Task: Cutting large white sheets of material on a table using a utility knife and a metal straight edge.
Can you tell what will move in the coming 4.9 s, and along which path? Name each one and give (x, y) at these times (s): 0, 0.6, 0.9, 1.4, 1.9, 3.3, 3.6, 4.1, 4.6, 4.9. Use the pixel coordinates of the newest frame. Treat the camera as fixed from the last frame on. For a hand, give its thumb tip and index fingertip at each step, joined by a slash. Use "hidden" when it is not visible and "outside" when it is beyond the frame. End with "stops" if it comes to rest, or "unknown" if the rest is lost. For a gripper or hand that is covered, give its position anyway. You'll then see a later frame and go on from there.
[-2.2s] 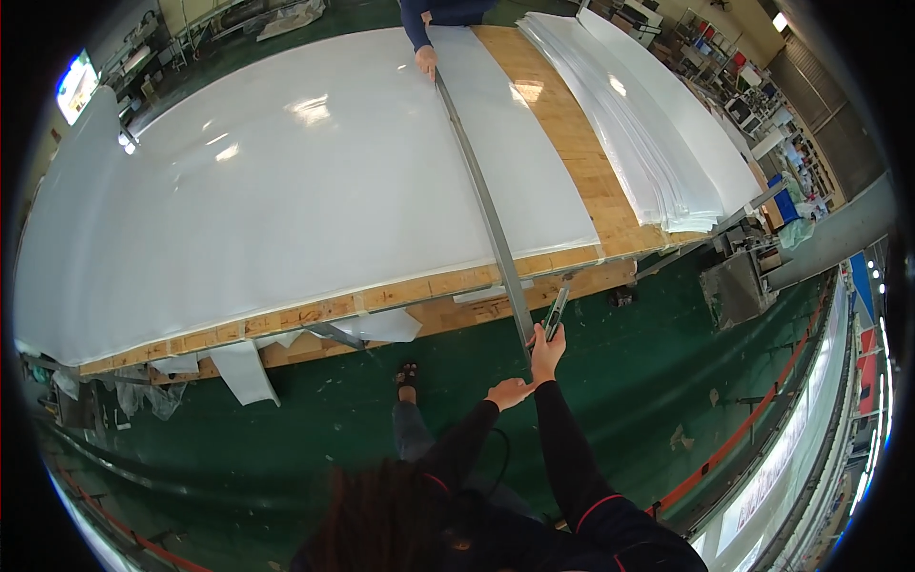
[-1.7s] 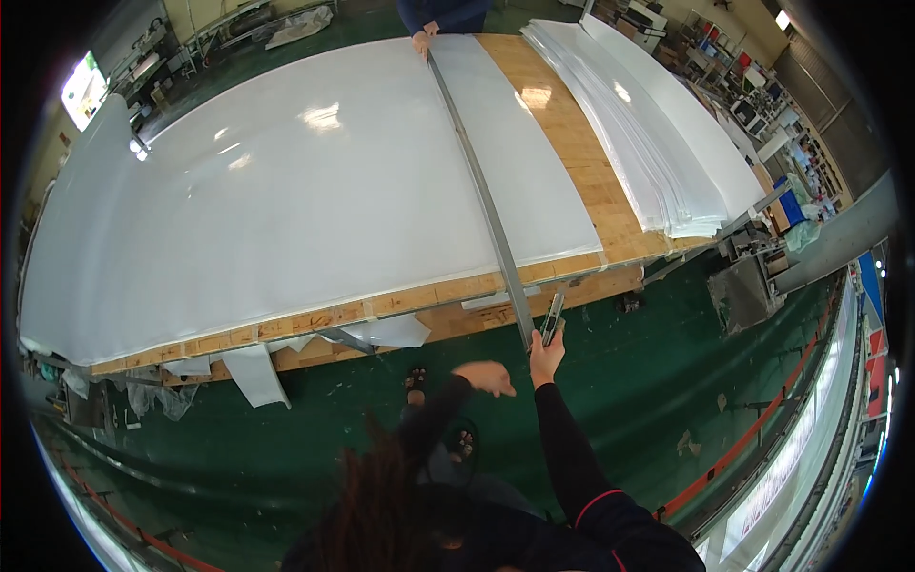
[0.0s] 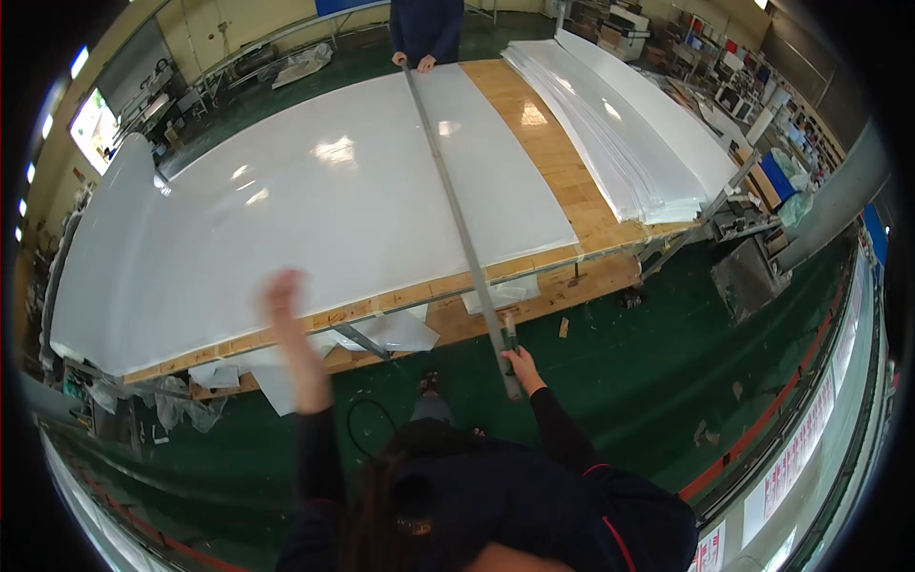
long metal straight edge: (462, 229) (401, 222) (392, 221) (384, 224) (382, 219) (385, 250) (376, 268) (361, 288) stops
green utility knife: (510, 336) (531, 245) (523, 241) (560, 172) (612, 169) (414, 245) (403, 254) (383, 282) stops
white sheet strip: (495, 164) (494, 162) (488, 165) (464, 121) (496, 106) (516, 133) stops
left hand: (293, 308)/(285, 277) (413, 388)/(408, 386) (414, 393)/(409, 390) (407, 395)/(400, 394) (404, 394)/(397, 395) (427, 385)/(431, 400) (420, 406)/(421, 420) (414, 414)/(415, 427) unknown
right hand: (503, 350)/(502, 350) (498, 257)/(505, 260) (505, 235)/(513, 244) (544, 169)/(550, 173) (598, 170)/(601, 174) (410, 259)/(413, 252) (393, 258)/(397, 264) (377, 288)/(376, 281) stops

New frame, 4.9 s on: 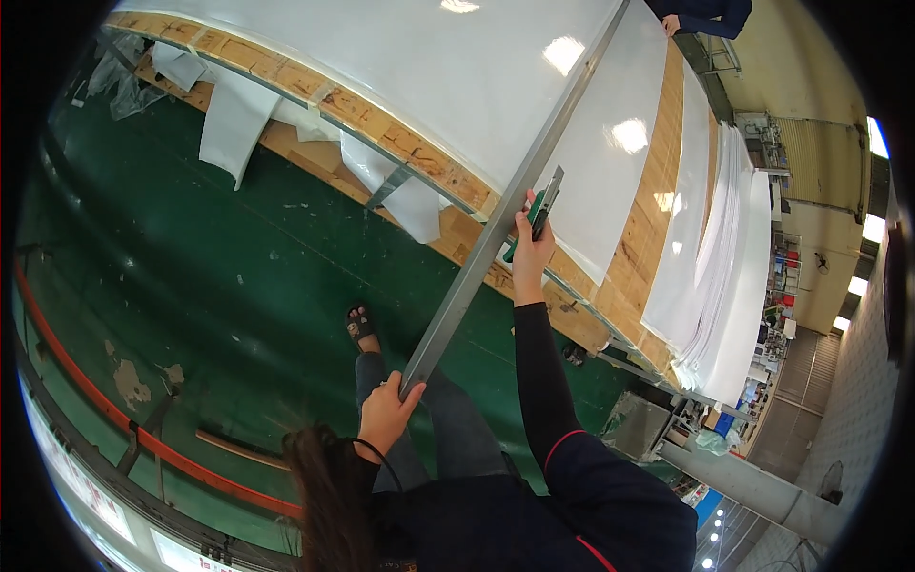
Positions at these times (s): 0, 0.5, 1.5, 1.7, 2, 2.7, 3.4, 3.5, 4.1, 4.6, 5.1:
long metal straight edge: (518, 192) (518, 188) (537, 148) (561, 155) (550, 143) (544, 152) (578, 193) (574, 192) (560, 188) (514, 217) (516, 205)
green utility knife: (539, 212) (538, 207) (482, 180) (507, 200) (504, 204) (562, 153) (610, 34) (603, 30) hidden hidden (497, 214)
left hand: (421, 386)/(401, 391) (419, 386)/(401, 390) (408, 379)/(399, 367) (352, 347)/(364, 348) (238, 195)/(230, 202) (447, 351)/(444, 329) (442, 364)/(447, 348) (441, 365)/(444, 349) (440, 368)/(438, 348) (450, 342)/(443, 311) (451, 338)/(443, 304)
right hand: (522, 213)/(532, 194) (519, 212)/(528, 195) (462, 189)/(472, 195) (485, 201)/(490, 216) (484, 204)/(486, 218) (542, 153)/(555, 156) (605, 38)/(613, 35) (603, 36)/(610, 34) (598, 53)/(598, 57) (539, 151)/(551, 134) (487, 253)/(514, 215)

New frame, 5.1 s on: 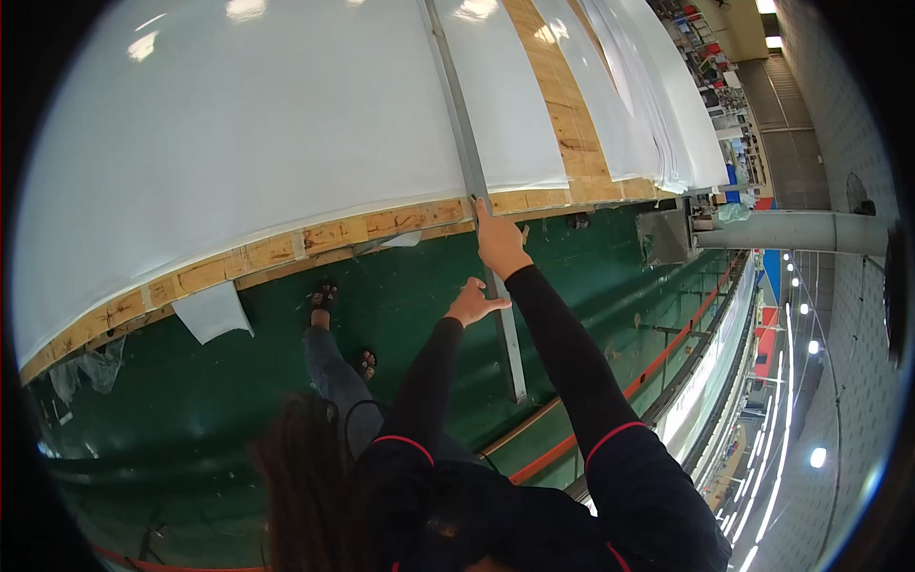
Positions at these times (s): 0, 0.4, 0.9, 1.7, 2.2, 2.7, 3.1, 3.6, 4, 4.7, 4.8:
long metal straight edge: (476, 183) (481, 175) (477, 178) (464, 125) (468, 129) (467, 128) (468, 127) (470, 126) (465, 124) (433, 164) (394, 167)
green utility knife: (475, 207) (489, 216) (521, 232) (516, 229) (517, 230) (518, 230) (516, 230) (519, 232) (516, 229) (541, 203) (526, 190)
left hand: (509, 305)/(482, 284) (511, 303)/(487, 289) (503, 300)/(503, 294) (492, 296)/(495, 289) (496, 296)/(498, 290) (497, 296)/(498, 293) (499, 295)/(498, 298) (499, 295)/(498, 296) (499, 295)/(500, 294) (453, 316)/(456, 307) (428, 321)/(432, 313)
right hand: (490, 238)/(486, 199) (496, 237)/(496, 201) (501, 242)/(505, 235) (498, 242)/(505, 237) (499, 242)/(506, 243) (499, 243)/(505, 240) (499, 243)/(505, 239) (499, 243)/(505, 238) (500, 243)/(506, 243) (516, 210)/(522, 215) (510, 199)/(519, 206)

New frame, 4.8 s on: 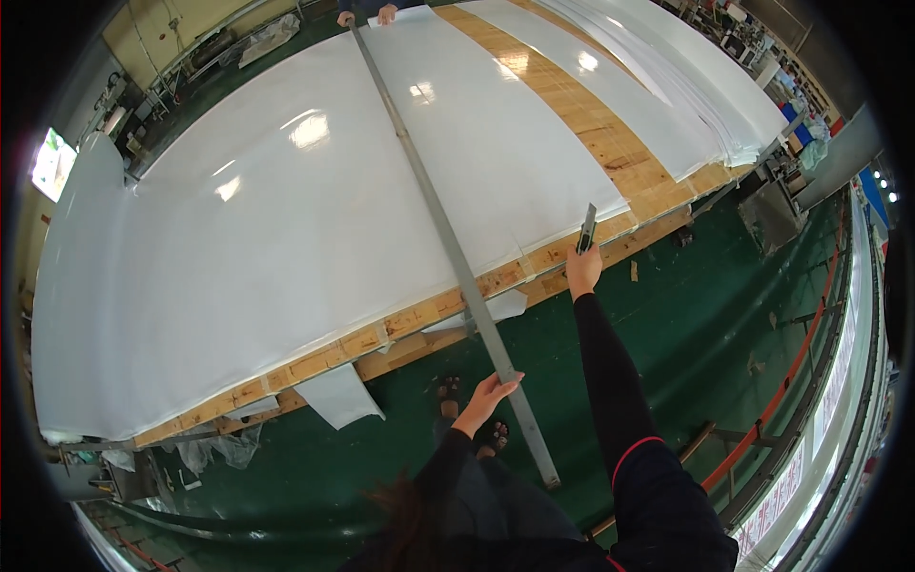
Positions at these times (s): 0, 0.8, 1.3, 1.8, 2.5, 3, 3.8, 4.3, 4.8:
long metal straight edge: (453, 250) (423, 246) (439, 259) (439, 282) (411, 335) (416, 343) (415, 342) (424, 330) (427, 324)
green utility knife: (586, 230) (620, 223) (562, 246) (541, 399) (519, 397) (511, 398) (492, 389) (480, 382) (465, 364)
white sheet strip: (520, 117) (587, 133) (563, 94) stops
left hand: (517, 382)/(523, 374) (486, 397)/(492, 390) (491, 391)/(498, 385) (482, 392)/(491, 388) (447, 418)/(455, 411) (459, 428)/(463, 415) (457, 429)/(462, 417) (466, 435)/(470, 422) (468, 438)/(471, 426)
right hand: (574, 244)/(586, 248) (613, 239)/(633, 226) (557, 265)/(568, 249) (525, 412)/(526, 411) (510, 415)/(512, 415) (503, 417)/(506, 416) unknown

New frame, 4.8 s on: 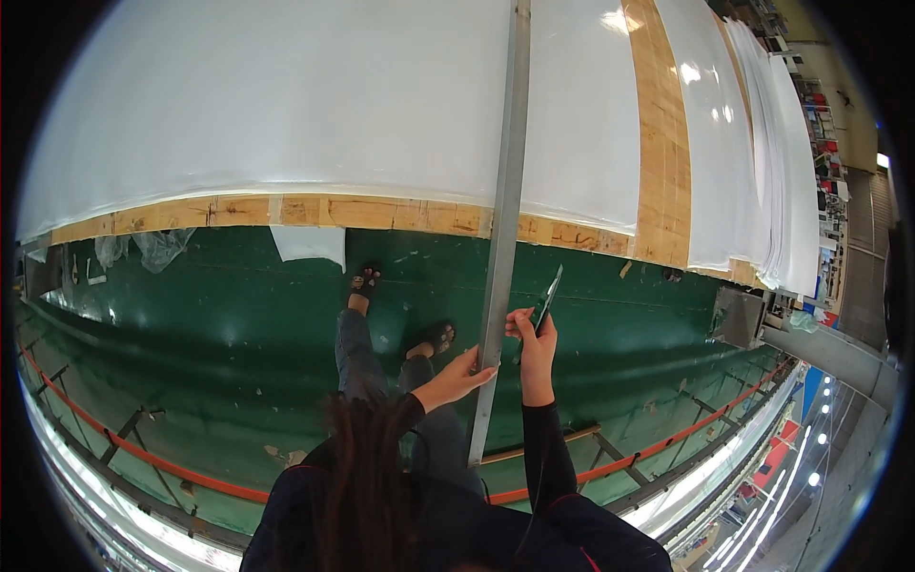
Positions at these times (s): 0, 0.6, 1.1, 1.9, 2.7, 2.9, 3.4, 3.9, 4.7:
long metal straight edge: (505, 229) (507, 180) (497, 119) (588, 149) (558, 152) (541, 167) (519, 183) (513, 196) (515, 198)
green utility knife: (545, 305) (554, 304) (528, 116) outside (520, 9) (518, 31) (502, 190) (513, 279) (535, 317)
left hand: (495, 371)/(495, 356) (496, 374)/(493, 344) (486, 377)/(484, 370) (504, 407)/(511, 391) (500, 401)/(492, 381) (501, 391)/(491, 369) (500, 370)/(493, 342) (498, 364)/(495, 342) (492, 356)/(488, 359)
right hand: (521, 313)/(520, 313) (523, 309)/(534, 311) (520, 140)/(528, 130) outside outside (522, 53)/(524, 53) (507, 219)/(510, 212) (504, 296)/(515, 292) (509, 319)/(515, 319)

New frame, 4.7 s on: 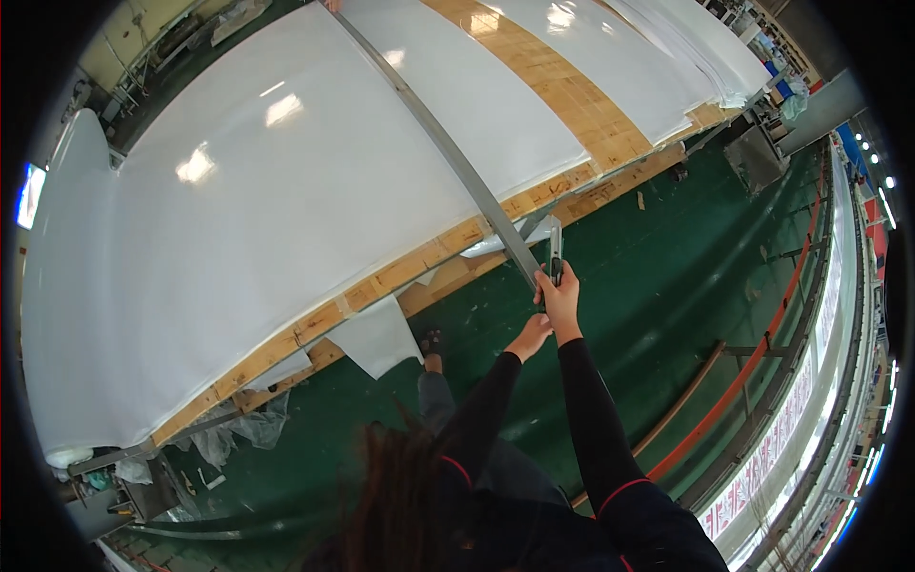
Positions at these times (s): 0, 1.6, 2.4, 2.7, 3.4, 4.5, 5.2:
long metal straight edge: (483, 197) (471, 187) (473, 184) (462, 178) (451, 172) (408, 220) (317, 254)
green utility knife: (556, 257) (550, 258) (548, 254) (547, 252) (540, 253) (499, 184) (559, 156)
white sheet strip: (479, 97) (479, 97) (479, 97) (479, 97) (479, 97) (464, 92) (497, 75)
left hand: (559, 316)/(561, 324) (550, 315)/(559, 314) (557, 320)/(554, 307) (550, 316)/(554, 309) (542, 314)/(541, 298) (498, 359)/(502, 349) (384, 420)/(391, 409)

